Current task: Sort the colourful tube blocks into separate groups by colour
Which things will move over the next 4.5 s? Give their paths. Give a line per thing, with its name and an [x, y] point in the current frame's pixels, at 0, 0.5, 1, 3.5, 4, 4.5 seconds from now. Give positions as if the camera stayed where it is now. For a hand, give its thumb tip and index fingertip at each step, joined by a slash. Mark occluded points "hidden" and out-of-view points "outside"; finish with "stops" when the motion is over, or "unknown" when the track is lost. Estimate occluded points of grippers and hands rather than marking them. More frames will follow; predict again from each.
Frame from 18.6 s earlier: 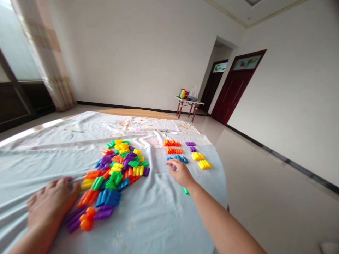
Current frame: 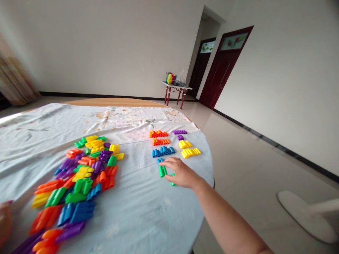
green ridged tube block: [163, 171] [170, 182] [169, 184] [170, 181] stops
green ridged tube block: [173, 183] [173, 183] [173, 183] [173, 183] [173, 183] [185, 175]
right hand: [166, 178]/[157, 167] [170, 188]/[163, 178] [172, 188]/[162, 181] [180, 201]/[170, 190] [185, 186]/[178, 175] [186, 184]/[184, 168]

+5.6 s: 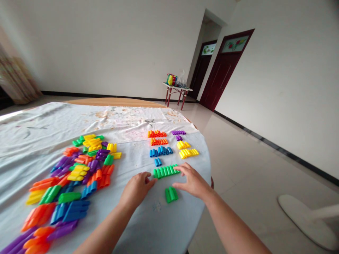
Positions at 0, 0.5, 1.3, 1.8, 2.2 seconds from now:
green two-tube block: [171, 194] [164, 186] stops
joined orange and blue tube blocks: [92, 184] [92, 184] [92, 184] [97, 186] [116, 172]
left hand: [156, 179]/[153, 178] [115, 166]/[114, 168] [21, 190]/[29, 187] stops
right hand: [175, 187]/[173, 170] [167, 195]/[161, 179] [110, 194]/[106, 186] [103, 180]/[104, 168] [122, 170]/[124, 167]

